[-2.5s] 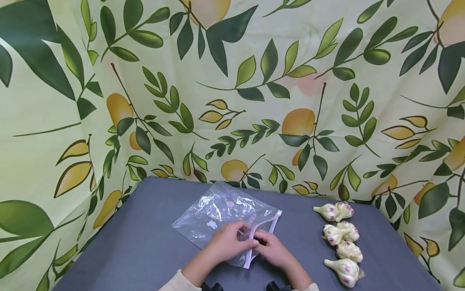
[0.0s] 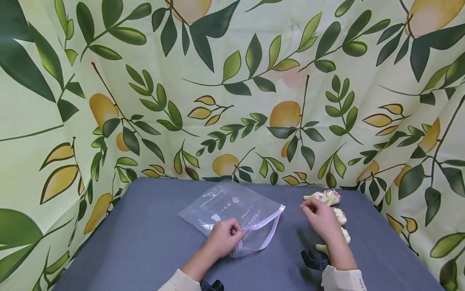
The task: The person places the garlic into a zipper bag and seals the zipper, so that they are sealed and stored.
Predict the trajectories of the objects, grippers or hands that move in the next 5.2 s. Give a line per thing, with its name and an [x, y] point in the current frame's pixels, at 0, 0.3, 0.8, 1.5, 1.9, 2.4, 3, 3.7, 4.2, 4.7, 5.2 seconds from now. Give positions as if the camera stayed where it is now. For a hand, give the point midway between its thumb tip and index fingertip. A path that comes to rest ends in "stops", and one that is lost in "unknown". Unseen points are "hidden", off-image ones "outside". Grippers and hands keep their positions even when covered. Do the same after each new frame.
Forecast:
white garlic bulb with purple marks: [319, 218] [319, 218] [319, 218] [319, 218] [319, 218] [319, 218] [319, 218] [319, 218] [319, 218] [315, 220] [305, 221]
right hand: [305, 210] [321, 210] [309, 217] [309, 219] [306, 219] [307, 219] [308, 220] [307, 220] [307, 221] [309, 220] [300, 217]

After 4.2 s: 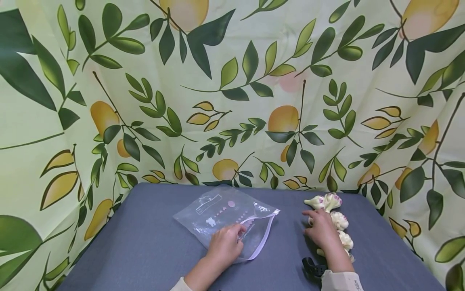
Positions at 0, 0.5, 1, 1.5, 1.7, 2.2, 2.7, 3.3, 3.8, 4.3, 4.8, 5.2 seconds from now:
white garlic bulb with purple marks: [313, 221] [311, 222] [302, 224] [296, 228] [296, 226] [298, 223] [292, 222] [269, 235] [260, 234] [261, 234] [253, 224] [253, 224]
right hand: [308, 225] [310, 224] [300, 221] [294, 221] [290, 227] [300, 221] [294, 218] [273, 235] [269, 238] [268, 241] [264, 239] [274, 233]

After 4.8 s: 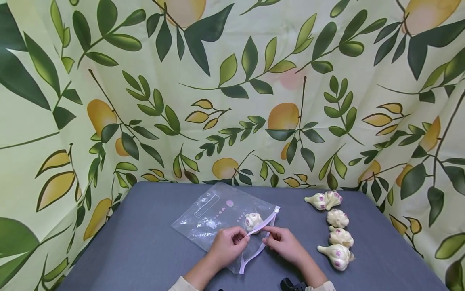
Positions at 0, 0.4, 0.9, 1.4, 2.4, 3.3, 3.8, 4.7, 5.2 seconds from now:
cream garlic bulb: [341, 238] [341, 238] [341, 238] [335, 238] [295, 234] [283, 231] [285, 235] [261, 236] [259, 233]
right hand: [264, 238] [275, 232] [335, 213] [340, 222] [295, 236] [283, 236] [285, 238] [269, 238] [270, 246]

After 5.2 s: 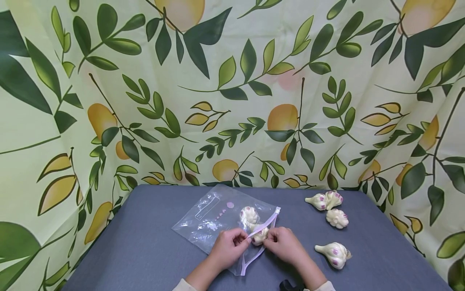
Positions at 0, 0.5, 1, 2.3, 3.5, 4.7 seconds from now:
cream garlic bulb: [260, 234] [261, 229] [254, 213] stops
long-stemmed garlic bulb: [335, 255] [335, 255] [335, 255] [332, 253] [299, 240] [270, 239]
right hand: [271, 247] [268, 243] [257, 235] [328, 247] [297, 244] [269, 241]

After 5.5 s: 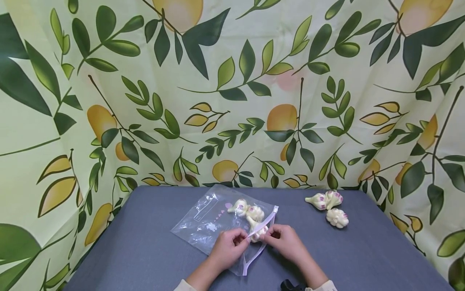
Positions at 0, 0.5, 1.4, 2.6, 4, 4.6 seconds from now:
long-stemmed garlic bulb: [259, 232] [247, 222] stops
right hand: [266, 241] [258, 239] [316, 215] [340, 219] [336, 222] [336, 221]

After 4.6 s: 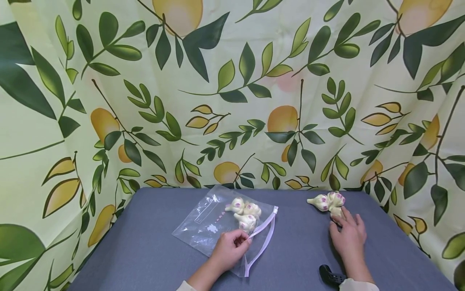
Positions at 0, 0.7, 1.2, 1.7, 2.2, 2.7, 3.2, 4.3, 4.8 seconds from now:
white garlic bulb with purple marks: [338, 215] [341, 215] [341, 215] [328, 220] [327, 219] [323, 221] [322, 222] [322, 226] [323, 226]
right hand: [338, 222] [335, 222] [336, 220] [338, 219] [335, 220] [330, 223] [325, 221] [323, 220] [321, 225]

